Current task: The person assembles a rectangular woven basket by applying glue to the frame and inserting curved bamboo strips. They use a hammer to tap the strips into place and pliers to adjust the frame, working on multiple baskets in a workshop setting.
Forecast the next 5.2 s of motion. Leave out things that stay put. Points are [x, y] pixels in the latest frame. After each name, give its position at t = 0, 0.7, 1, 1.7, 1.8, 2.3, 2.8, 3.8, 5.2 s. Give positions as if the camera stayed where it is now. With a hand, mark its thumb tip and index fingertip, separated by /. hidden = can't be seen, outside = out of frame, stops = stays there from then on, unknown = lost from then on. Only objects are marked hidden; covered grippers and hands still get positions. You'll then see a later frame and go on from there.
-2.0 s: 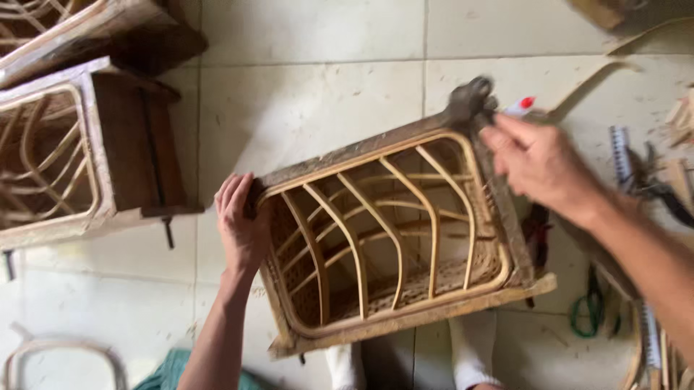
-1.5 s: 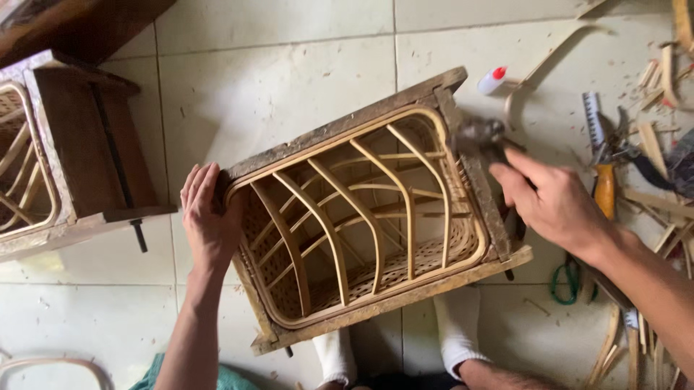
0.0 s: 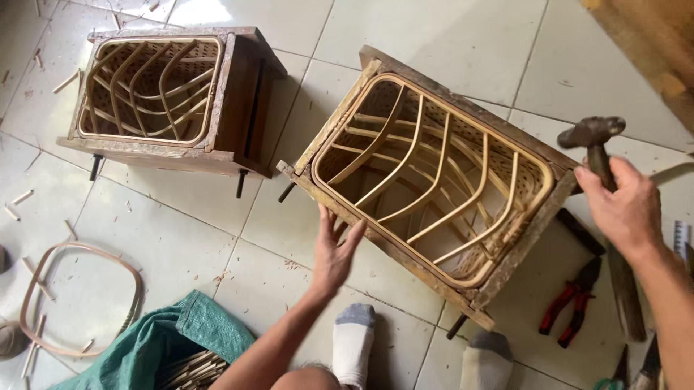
hammer with wooden handle: [607, 206] [579, 232] [603, 279] [529, 121] [524, 119] [423, 132] [436, 320] [548, 353] hidden
small glue bottle with red nozzle: [596, 157] [596, 157] [596, 157] [596, 157] [596, 157] [596, 157] [596, 157] [596, 157] outside
left hand: [359, 228]/[318, 204] [347, 183]/[327, 146] [347, 182]/[327, 148] [346, 180]/[335, 157] [349, 182]/[336, 155] [344, 178]/[329, 151] [313, 169]/[319, 166] [323, 98]/[330, 106] [347, 131]/[325, 92]
right hand: [583, 171]/[603, 185] [533, 205]/[531, 194] [556, 249]/[557, 222] [489, 80]/[487, 85] [482, 73]/[487, 88] [372, 99]/[381, 110] [402, 316]/[391, 274] [609, 217]/[644, 199] [414, 4]/[398, 2]

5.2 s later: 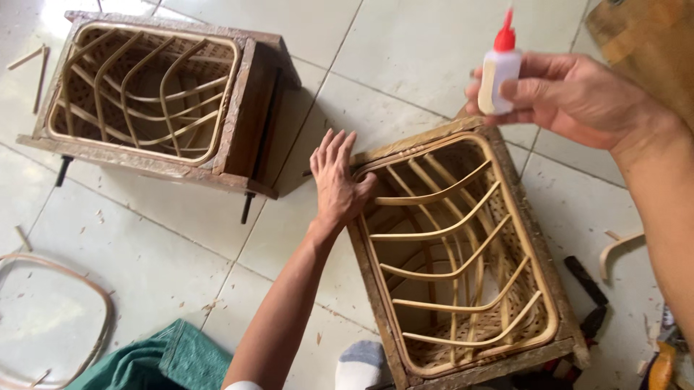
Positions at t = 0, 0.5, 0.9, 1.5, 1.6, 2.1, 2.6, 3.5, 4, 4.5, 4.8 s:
small glue bottle with red nozzle: [501, 74] outside [434, 161] [405, 162] [403, 162] [413, 159] [432, 154] [480, 135] [507, 133] [525, 195] [523, 195]
left hand: [369, 176]/[351, 134] [369, 175]/[351, 135] [365, 178]/[343, 133] [366, 179]/[315, 132] [366, 179]/[315, 131] [367, 179]/[315, 129] [366, 177]/[315, 128] stops
right hand: [505, 91]/[479, 80] [561, 10]/outside [443, 176]/[436, 146] [419, 169]/[412, 146] [416, 168]/[411, 147] [428, 159]/[428, 143] [447, 158]/[443, 141] [491, 138]/[490, 123] [509, 143]/[515, 124] [527, 195]/[519, 204] [523, 194]/[516, 204]

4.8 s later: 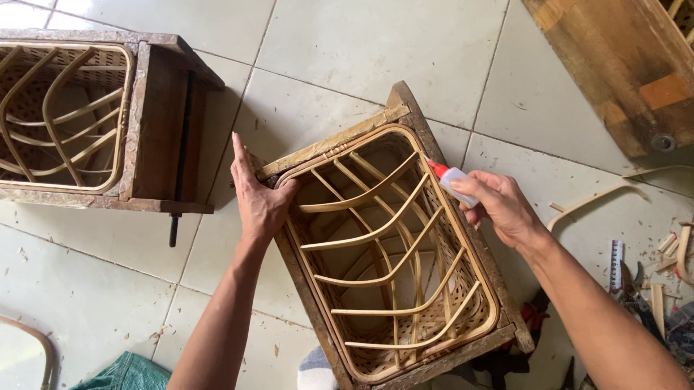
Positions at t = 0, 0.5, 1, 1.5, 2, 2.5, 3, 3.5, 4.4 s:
small glue bottle with red nozzle: [457, 185] [483, 233] [486, 246] [497, 276] [516, 318] [537, 363] [531, 361] [522, 356] [463, 361]
woven basket in wooden mold frame: [387, 252] [387, 252] [387, 252] [387, 252] [387, 252] [392, 248] [402, 225] [405, 240] [405, 240]
left hand: [291, 181]/[230, 132] [290, 180]/[231, 133] [289, 178]/[229, 132] [289, 180]/[230, 132] [290, 178]/[232, 129] [288, 173]/[234, 125] [312, 177]/[272, 137] [350, 346]/[322, 287] [355, 361]/[325, 292]
right hand: [459, 184]/[456, 193] [487, 234]/[479, 243] [489, 249]/[481, 255] [501, 275]/[494, 286] [520, 321]/[514, 330] [538, 365]/[535, 372] [541, 383]/[543, 342] [537, 377]/[534, 343] [483, 381]/[473, 344]

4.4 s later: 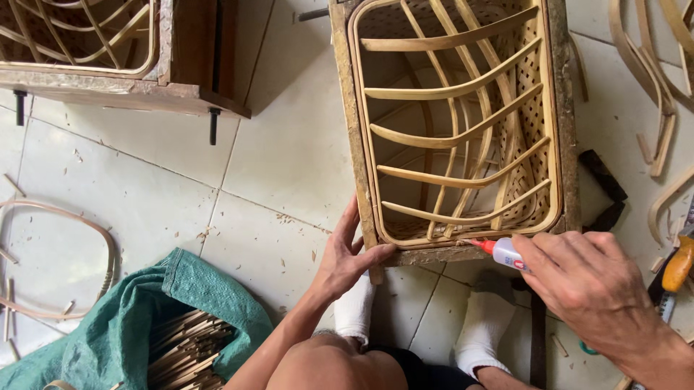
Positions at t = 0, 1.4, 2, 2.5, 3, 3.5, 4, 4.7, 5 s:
small glue bottle with red nozzle: [507, 253] [465, 264] [417, 194] [389, 199] [382, 155] [375, 141] [367, 103] [363, 48] [364, 26]
left hand: [391, 250]/[361, 189] [387, 259]/[356, 195] [376, 246]/[362, 201] stops
right hand: [529, 273]/[522, 234] [489, 287]/[479, 252] [448, 184]/[411, 172] [408, 194]/[383, 179] [391, 141]/[371, 131] [389, 128]/[368, 117] [381, 84]/[359, 78] [377, 29]/[359, 20] outside

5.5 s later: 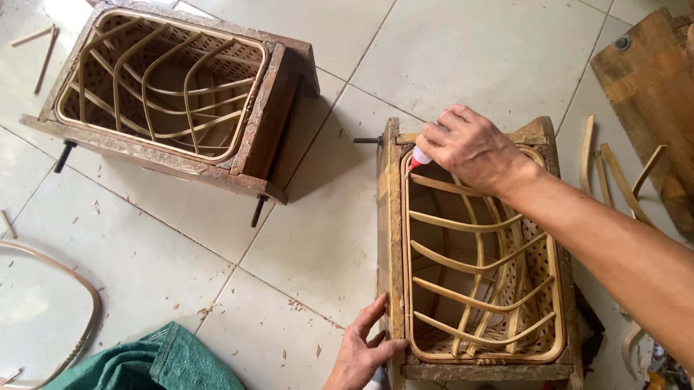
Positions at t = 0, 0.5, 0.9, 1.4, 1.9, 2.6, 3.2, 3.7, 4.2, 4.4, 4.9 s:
small glue bottle with red nozzle: [423, 154] [440, 133] [470, 154] [473, 150] [520, 150] [554, 153] [589, 169] [573, 211] [582, 253] [576, 256] [585, 305]
left hand: [402, 343]/[384, 295] [402, 343]/[384, 295] [403, 343]/[386, 295] [405, 342]/[387, 297] [406, 343]/[388, 292] [407, 344]/[384, 292] [400, 338]/[380, 289] [382, 340]/[367, 305] [385, 340]/[371, 304] [387, 340]/[371, 306] [395, 342]/[379, 307]
right hand: [438, 141]/[430, 137] [445, 127]/[459, 124] [475, 169]/[480, 147] [486, 156]/[489, 144] [538, 164]/[536, 143] [564, 162]/[568, 141] [583, 191]/[601, 180] [588, 211]/[567, 226] [594, 254]/[573, 264] [591, 256]/[571, 270] [598, 311]/[577, 317]

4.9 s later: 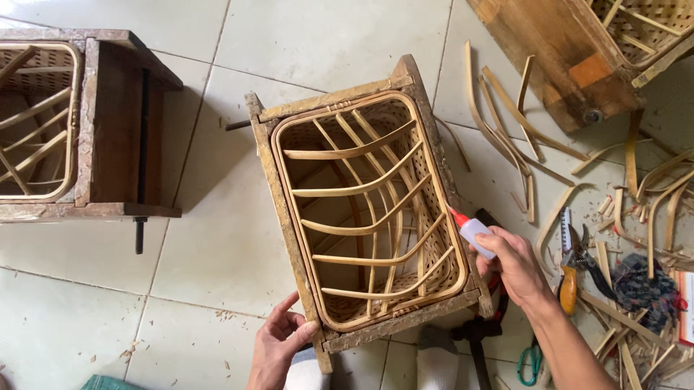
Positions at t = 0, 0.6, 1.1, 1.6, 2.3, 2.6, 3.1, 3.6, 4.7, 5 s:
small glue bottle with red nozzle: [476, 235] [487, 283] [500, 309] [480, 303] [464, 316] [453, 316] [432, 319] [411, 327] [361, 274] [323, 272]
left hand: [314, 325]/[299, 295] [314, 327]/[301, 295] [324, 347]/[284, 282] [318, 343]/[286, 274] [325, 325]/[293, 275] [326, 326]/[292, 275] [327, 327]/[290, 277] [324, 330]/[290, 278] [309, 320]/[297, 288] [308, 318]/[297, 288]
right hand: [485, 238]/[474, 247] [494, 283]/[484, 294] [507, 331]/[509, 291] [498, 325]/[489, 290] [479, 339]/[469, 300] [474, 339]/[462, 301] [454, 342]/[442, 308] [430, 346]/[421, 314] [394, 272]/[363, 250] [341, 259]/[314, 252]

